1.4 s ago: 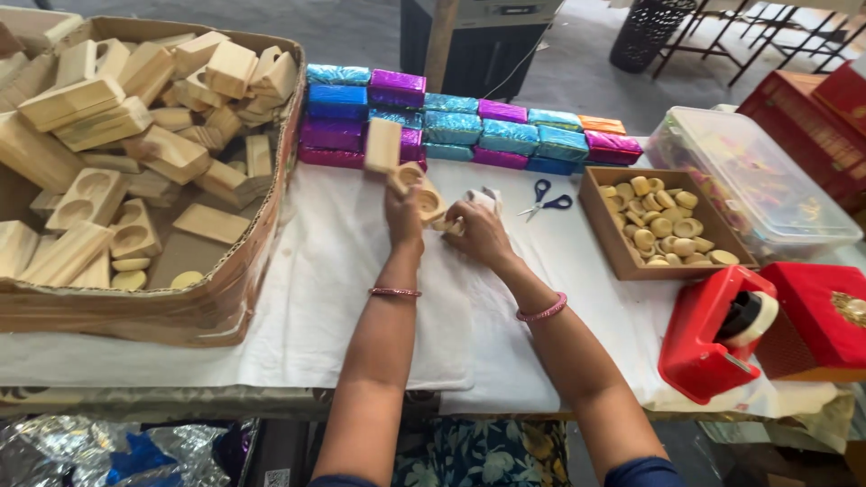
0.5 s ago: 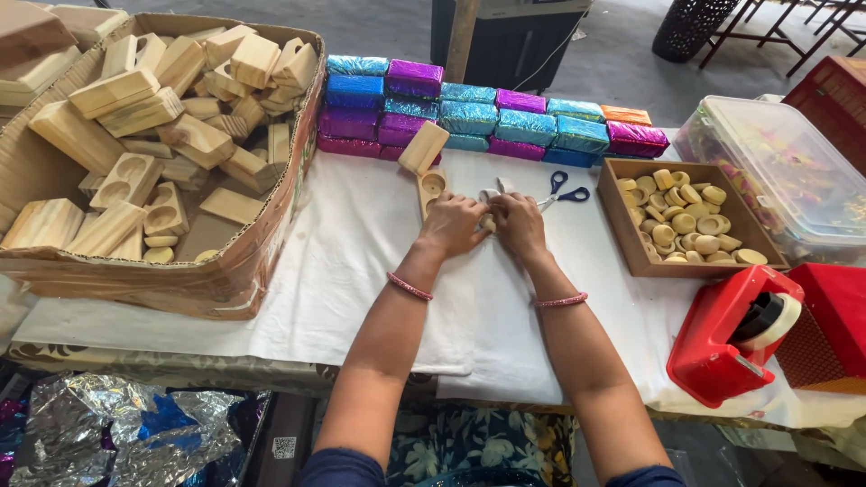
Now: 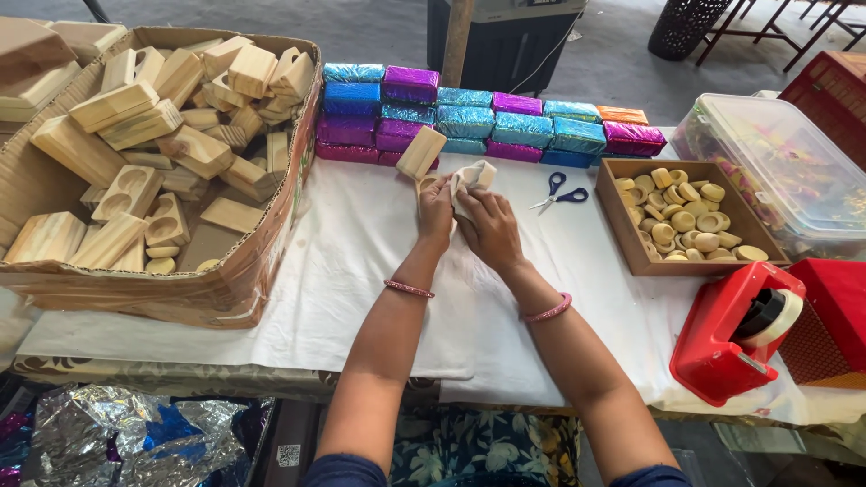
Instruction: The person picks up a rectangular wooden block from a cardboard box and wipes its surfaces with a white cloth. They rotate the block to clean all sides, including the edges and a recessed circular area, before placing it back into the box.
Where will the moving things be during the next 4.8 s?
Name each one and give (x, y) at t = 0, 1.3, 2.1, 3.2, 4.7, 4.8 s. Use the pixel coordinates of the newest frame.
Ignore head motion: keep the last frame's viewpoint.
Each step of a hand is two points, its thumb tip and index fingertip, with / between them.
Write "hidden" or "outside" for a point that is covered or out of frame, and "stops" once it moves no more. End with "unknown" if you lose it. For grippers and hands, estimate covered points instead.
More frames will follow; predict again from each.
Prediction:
small white cloth: (472, 179) (491, 189) (487, 205) (478, 202) (486, 207) (476, 202)
left hand: (449, 180)/(459, 171) (473, 186)/(479, 180) (479, 190)/(481, 179) (469, 184)/(476, 174) (457, 182)/(457, 180) (462, 182)/(457, 182)
right hand: (457, 215)/(460, 191) (490, 203)/(480, 195) (484, 208)/(483, 190) (481, 206)/(476, 188) (496, 197)/(493, 193) (478, 204)/(481, 194)

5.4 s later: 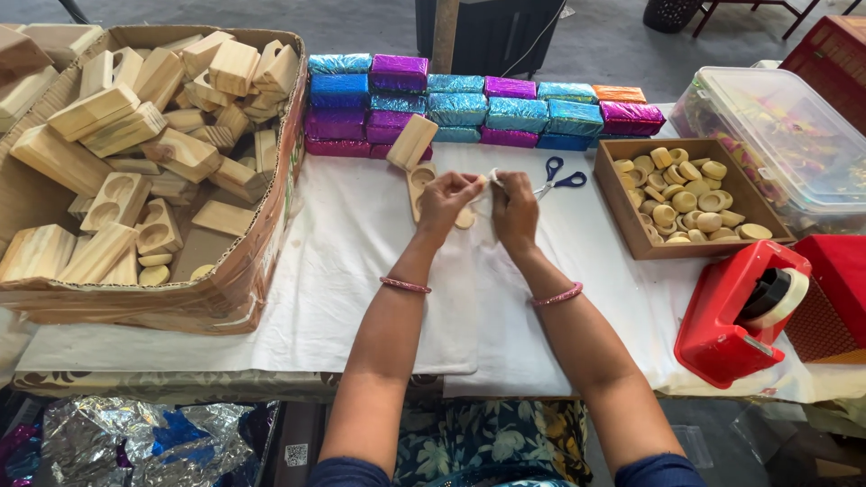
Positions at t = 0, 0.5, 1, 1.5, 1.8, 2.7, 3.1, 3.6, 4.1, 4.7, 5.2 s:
small white cloth: (495, 181) (491, 190) (484, 213) (482, 200) (486, 191) (475, 193) (471, 201) (474, 196) (481, 195) stops
small round wooden cup: (464, 218) (466, 201) (467, 185) (473, 183) stops
left hand: (478, 184)/(473, 190) (478, 220)/(477, 196) (469, 181)/(467, 176) (471, 182)/(476, 169) (473, 184)/(478, 174) (467, 179)/(475, 172) (463, 176)/(472, 170) (466, 178)/(475, 173) (469, 180)/(476, 174) stops
right hand: (495, 183)/(499, 177) (498, 185)/(498, 176) (480, 193)/(484, 185) (482, 197)/(481, 185) (483, 193)/(486, 185) (480, 198)/(479, 186) (482, 199)/(477, 187) (482, 199)/(481, 186) stops

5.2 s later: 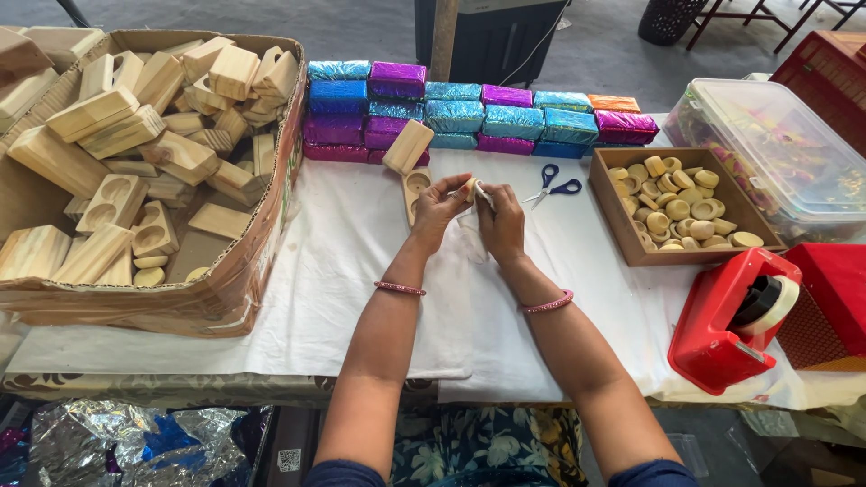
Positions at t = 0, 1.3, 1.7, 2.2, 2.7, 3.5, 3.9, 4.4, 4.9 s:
small white cloth: (480, 198) (473, 200) (477, 201) (472, 204) (475, 201) (482, 197) (483, 195) (467, 213) (475, 208)

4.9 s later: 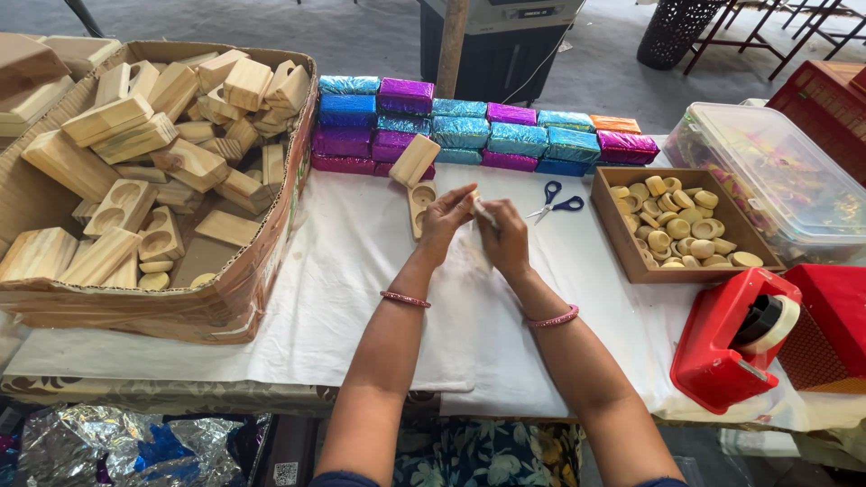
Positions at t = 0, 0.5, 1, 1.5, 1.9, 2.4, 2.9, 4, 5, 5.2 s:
small white cloth: (479, 222) (487, 209) (475, 228) (484, 220) (549, 237) (550, 227) (549, 230) (497, 204) (492, 228) (489, 220)
small round wooden cup: hidden hidden hidden hidden (485, 221) (485, 221) (480, 232) (480, 209) stops
small round wooden cup: (472, 198) (480, 200) (472, 194) (476, 194) (414, 193) (425, 199) hidden (424, 200) stops
left hand: (470, 197)/(475, 184) (480, 204)/(481, 190) (461, 191)/(458, 194) (473, 198)/(467, 193) (407, 183)/(403, 179) (428, 189)/(419, 190) (452, 194)/(446, 197) (479, 200)/(473, 193) (467, 198)/(475, 192) (464, 195)/(479, 197)
right hand: (484, 210)/(488, 201) (489, 207)/(492, 202) (477, 216)/(475, 207) (490, 209)/(492, 201) (500, 228)/(504, 206) (492, 231)/(495, 210) (477, 235)/(482, 225) (499, 213)/(498, 199) (480, 215)/(486, 205) (480, 220)/(489, 207)

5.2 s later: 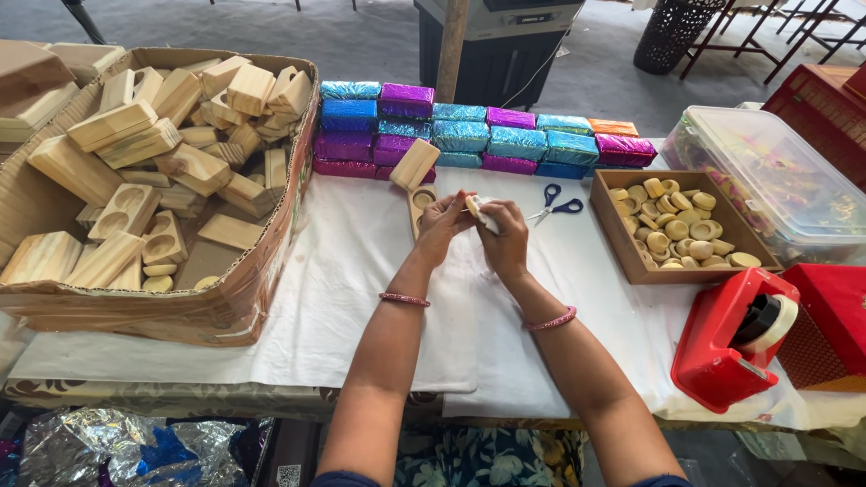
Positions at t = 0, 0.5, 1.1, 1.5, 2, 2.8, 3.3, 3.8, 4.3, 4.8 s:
wooden block with two round recesses and swivel lid: (418, 183) (418, 183) (418, 183) (434, 199) (443, 202) (448, 190) (433, 190) (442, 194) (443, 193) (457, 203)
small white cloth: (486, 218) (472, 212) (469, 217) (449, 228) (460, 217) (473, 197) (453, 209) (469, 202) (467, 200) (479, 207)
small round wooden cup: (472, 204) (463, 205) (426, 218) (437, 235) (438, 229) hidden hidden hidden hidden (462, 247)
small round wooden cup: (422, 199) (422, 199) (422, 199) (439, 210) (442, 205) hidden hidden hidden hidden (465, 218)
left hand: (461, 194)/(476, 196) (463, 194)/(460, 195) (426, 207)/(410, 196) (435, 201)/(397, 188) (430, 193)/(448, 191) (438, 189)/(476, 199) (414, 185)/(453, 189) (432, 189)/(461, 194) (435, 189)/(464, 193) (448, 189)/(472, 197)
right hand: (477, 218)/(486, 205) (480, 230)/(467, 208) (482, 227)/(472, 217) (461, 243)/(442, 230) (462, 238)/(446, 225) (455, 228)/(451, 215) (448, 251)/(440, 238) (454, 233)/(453, 215) (453, 235)/(454, 214) (473, 216)/(480, 191)

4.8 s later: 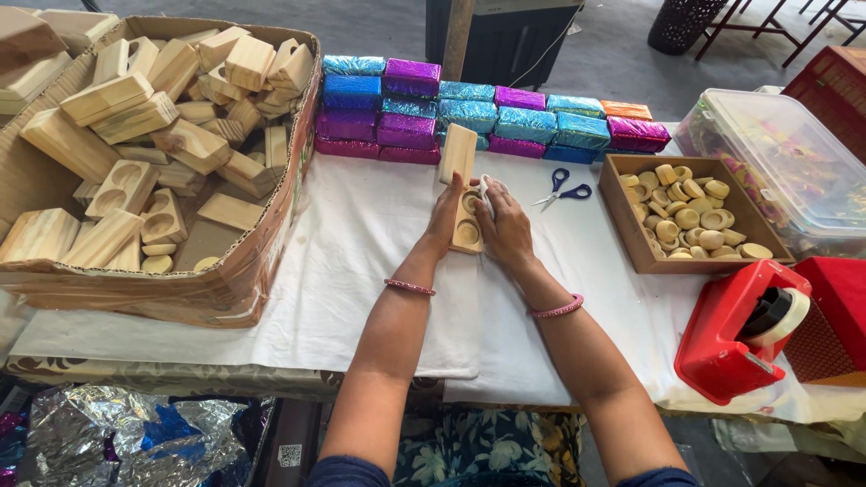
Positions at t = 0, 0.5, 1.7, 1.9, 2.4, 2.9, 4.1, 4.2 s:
wooden block with two round recesses and swivel lid: (464, 188) (437, 181) (463, 173) (453, 170) (457, 170) (451, 175) (436, 166) (442, 168)
small white cloth: (486, 192) (463, 200) (488, 183) (475, 188) (481, 182) (476, 183) (461, 191) (465, 185)
small round wooden cup: (467, 233) (451, 219) hidden hidden hidden hidden hidden hidden
small round wooden cup: (471, 203) (447, 190) hidden hidden hidden hidden hidden hidden
left hand: (454, 173)/(479, 181) (423, 169)/(448, 172) (451, 175)/(481, 176) (441, 172)/(476, 173) (442, 171)/(480, 175) (433, 169)/(469, 172) (423, 167)/(457, 168) (430, 168)/(464, 172)
right hand: (479, 201)/(487, 176) (459, 215)/(462, 198) (464, 211)/(465, 185) (462, 222)/(454, 200) (456, 214)/(460, 185) (465, 216)/(461, 195) (455, 231)/(449, 217) (450, 227)/(449, 207)

